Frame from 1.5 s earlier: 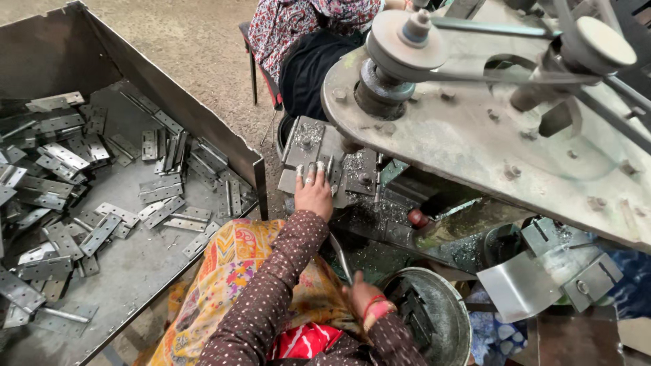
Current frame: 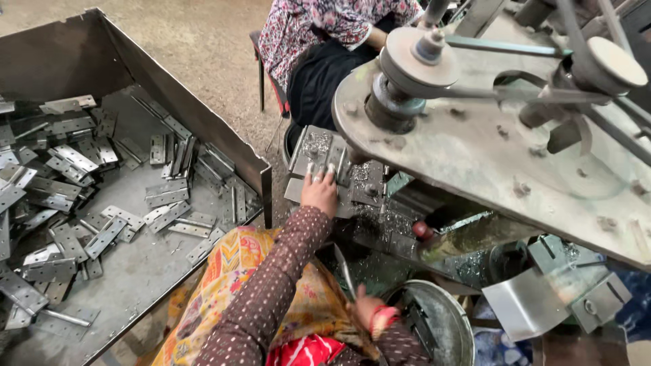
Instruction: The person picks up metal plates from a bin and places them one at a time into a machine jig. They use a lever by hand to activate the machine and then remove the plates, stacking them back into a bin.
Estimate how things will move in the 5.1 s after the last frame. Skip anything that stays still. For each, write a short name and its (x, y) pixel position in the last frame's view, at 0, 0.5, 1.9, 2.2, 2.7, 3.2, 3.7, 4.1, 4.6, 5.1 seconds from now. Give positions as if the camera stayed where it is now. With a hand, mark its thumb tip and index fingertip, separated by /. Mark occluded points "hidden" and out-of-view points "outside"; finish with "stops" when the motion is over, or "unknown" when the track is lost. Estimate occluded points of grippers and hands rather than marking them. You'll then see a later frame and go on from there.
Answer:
steel hinge plate: (333, 163) (335, 158) (331, 182) (333, 178) (334, 176) (334, 176) (334, 178) (336, 176) (338, 171) (340, 168)
curved metal lever: (345, 270) (344, 269) (348, 258) (351, 254) (345, 265) (346, 265) (352, 245) (344, 266) (349, 255) (351, 256)
right hand: (350, 299)/(362, 293) (348, 300)/(360, 292) (354, 285)/(366, 277) (356, 281)/(369, 276) (350, 299)/(362, 289) (351, 300)/(361, 289) (357, 265)/(371, 262) (352, 291)/(362, 285) (360, 282)/(369, 273) (360, 287)/(371, 280)

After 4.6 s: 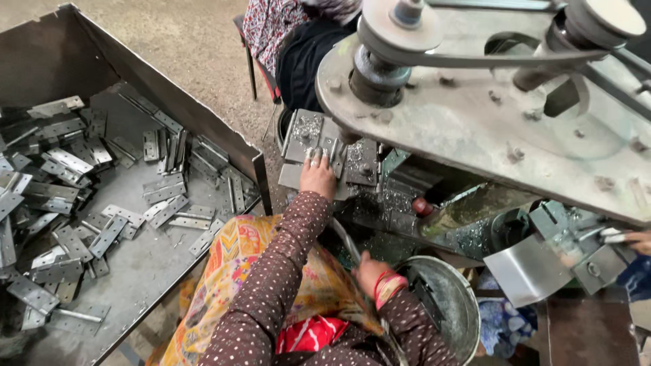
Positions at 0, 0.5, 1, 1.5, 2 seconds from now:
steel hinge plate: (330, 158) (331, 154) (329, 152) (316, 201) hidden
curved metal lever: (347, 241) (349, 242) (344, 256) (342, 264) (359, 230)
left hand: (330, 177)/(327, 171) (329, 174)/(327, 163) (329, 177)/(325, 173) (307, 208)/(310, 196) (196, 238)/(193, 220)
right hand: (359, 267)/(369, 258) (359, 271)/(370, 265) (351, 287)/(363, 280) (348, 284)/(356, 279) (370, 243)/(375, 240)

